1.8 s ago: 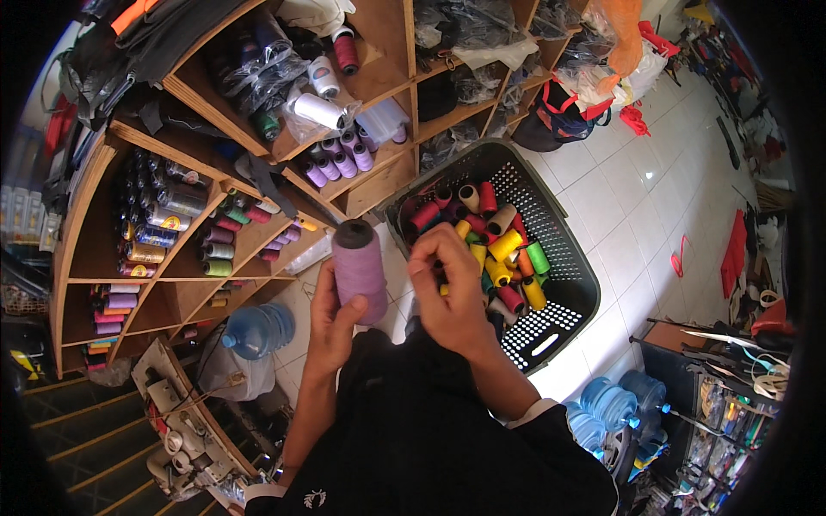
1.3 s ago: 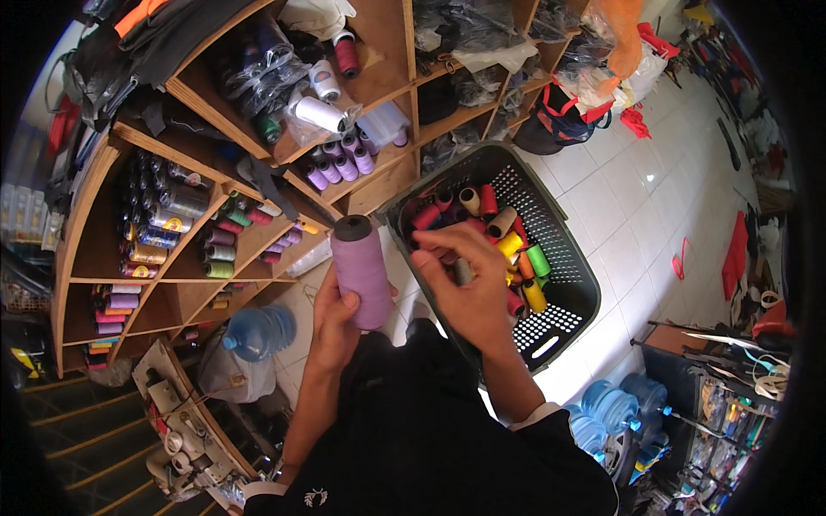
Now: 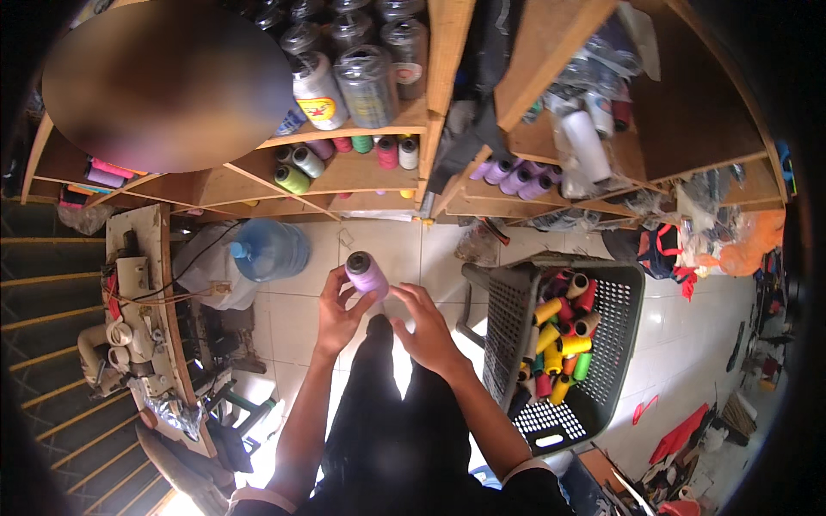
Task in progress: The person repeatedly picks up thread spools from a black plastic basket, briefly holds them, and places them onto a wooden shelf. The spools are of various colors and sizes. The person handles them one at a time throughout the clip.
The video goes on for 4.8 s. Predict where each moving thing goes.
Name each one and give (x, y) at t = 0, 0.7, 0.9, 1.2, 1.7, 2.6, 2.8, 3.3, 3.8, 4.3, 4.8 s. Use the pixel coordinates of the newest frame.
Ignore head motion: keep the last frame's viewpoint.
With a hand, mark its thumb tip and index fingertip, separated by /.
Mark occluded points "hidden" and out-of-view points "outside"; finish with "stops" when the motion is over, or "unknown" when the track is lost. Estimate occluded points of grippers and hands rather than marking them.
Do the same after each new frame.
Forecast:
light purple thread spool: (366, 275) (357, 161) (361, 156) stops
left hand: (376, 295)/(359, 268) (366, 176)/(356, 158) (368, 170)/(357, 153) (367, 173)/(358, 167) (359, 179)/(357, 180) (373, 321)/(373, 324) outside unknown
right hand: (396, 321)/(396, 289) (372, 208)/(371, 177) (374, 205)/(374, 174) (371, 209)/(375, 177) (366, 210)/(370, 186) (440, 392)/(444, 394) (442, 389)/(441, 382) (487, 375)/(489, 363) (507, 408)/(506, 399) (520, 399)/(521, 396) (504, 383)/(504, 380)

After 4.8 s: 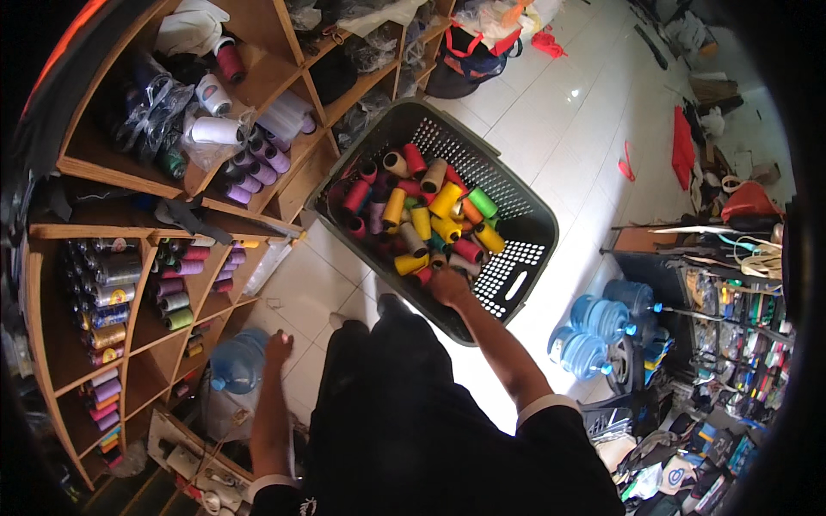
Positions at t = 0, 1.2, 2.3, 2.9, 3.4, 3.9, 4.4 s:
dark red thread spool: hidden hidden (366, 260) (314, 256) (323, 248) (289, 240) (296, 231)
left hand: (299, 350)/(292, 342) (328, 404)/(332, 407) (359, 297)/(344, 267) (330, 307)/(294, 288) (345, 293)/(304, 288) (324, 283)/(278, 285) (328, 276)/(300, 285)
right hand: (434, 283)/(435, 279) (382, 169)/(390, 160) (407, 250)/(407, 220) (447, 223)/(448, 214) (372, 222)/(370, 227) (438, 199)/(453, 203) (312, 280)/(320, 250)

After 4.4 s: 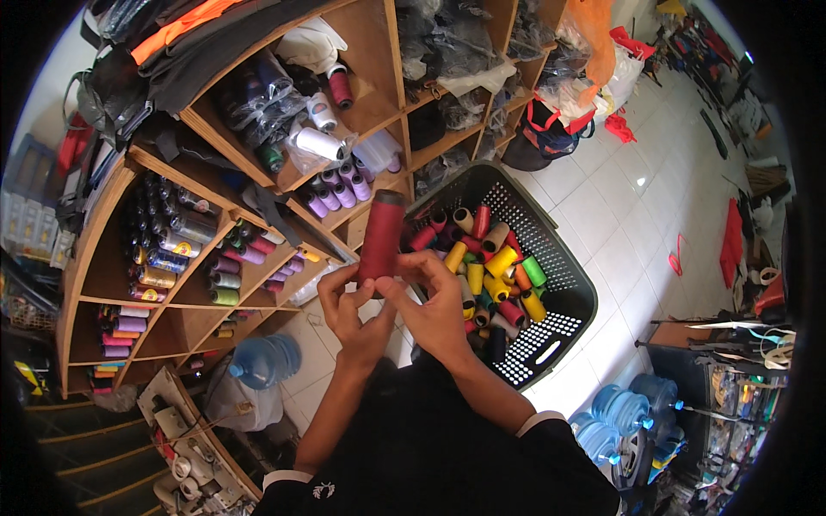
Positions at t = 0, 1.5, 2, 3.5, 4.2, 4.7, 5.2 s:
dark red thread spool: (381, 241) (290, 278) (255, 316) (261, 277) (258, 265) stops
left hand: (394, 287)/(371, 285) (321, 323)/(299, 281) (247, 361)/(259, 318) (269, 284)/(257, 277) (264, 282)/(258, 274) stops
right hand: (383, 283)/(395, 262) (313, 293)/(319, 278) (272, 315)/(279, 317) (289, 302)/(271, 286) (282, 291)/(268, 273) (277, 287)/(263, 269) (277, 285)/(262, 269)

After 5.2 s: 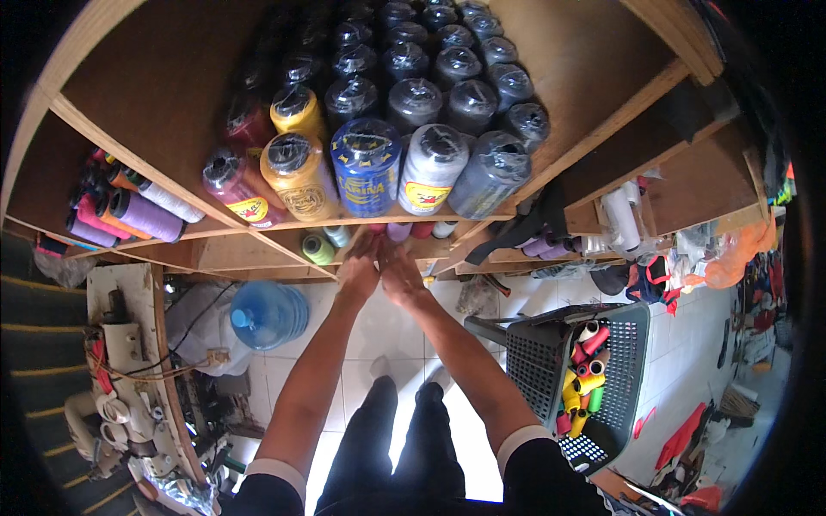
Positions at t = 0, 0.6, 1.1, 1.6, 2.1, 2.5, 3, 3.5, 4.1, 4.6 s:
red spool with yellow label: (597, 343) (597, 343) (597, 343) (597, 343) (597, 343) (597, 343) (600, 340) (591, 341) (640, 404) (654, 417)
brown thread spool: (602, 365) (602, 365) (602, 365) (598, 363) (606, 373) (549, 382) (545, 377) (545, 377) (545, 377) hidden
left hand: (374, 258)/(379, 237) (358, 430)/(355, 429) (379, 386)/(378, 388) (353, 424)/(355, 425) (366, 427)/(364, 426) (375, 428)/(372, 427) (351, 436)/(351, 440) (356, 438)/(356, 441) (589, 412)/(587, 400) (626, 441)/(630, 410)
right hand: (388, 271)/(383, 241) (459, 418)/(463, 410) (544, 398)/(541, 401) (565, 366)/(578, 362) (574, 379)/(593, 372) (539, 403)/(546, 387) (582, 348)/(594, 337) (587, 335)/(601, 334) (648, 397)/(648, 374) (650, 425)/(663, 389)

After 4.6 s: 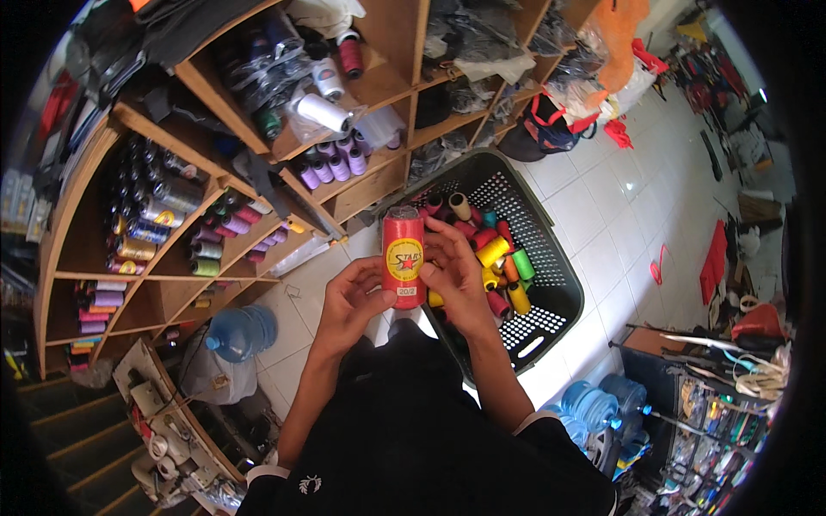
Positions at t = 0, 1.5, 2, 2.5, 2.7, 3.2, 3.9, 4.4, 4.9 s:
red spool with yellow label: (404, 258) (248, 279) (227, 252) (228, 247) stops
left hand: (395, 297)/(392, 262) (258, 292)/(248, 285) (239, 260)/(229, 255) (243, 264)/(236, 257) (242, 263)/(237, 254) (241, 266)/(234, 252) (245, 266)/(235, 251) stops
right hand: (419, 268)/(427, 222) (271, 295)/(258, 270) (250, 269)/(236, 243) (259, 269)/(243, 254) (257, 267)/(243, 256) (253, 264)/(239, 250) stops

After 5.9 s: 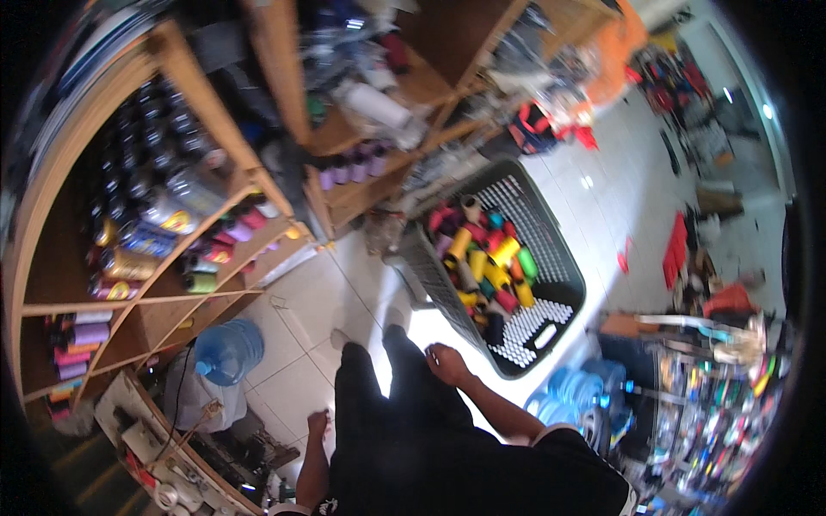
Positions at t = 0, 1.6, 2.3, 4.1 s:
cream thread spool: hidden (489, 277) (507, 260) (469, 287)
left hand: (325, 406)/(326, 414) (320, 383)/(318, 386) (456, 293)/(451, 282) (469, 316)/(455, 277)
right hand: (429, 354)/(428, 351) (486, 271)/(494, 273) (520, 283)/(517, 276) (493, 301)/(496, 289)

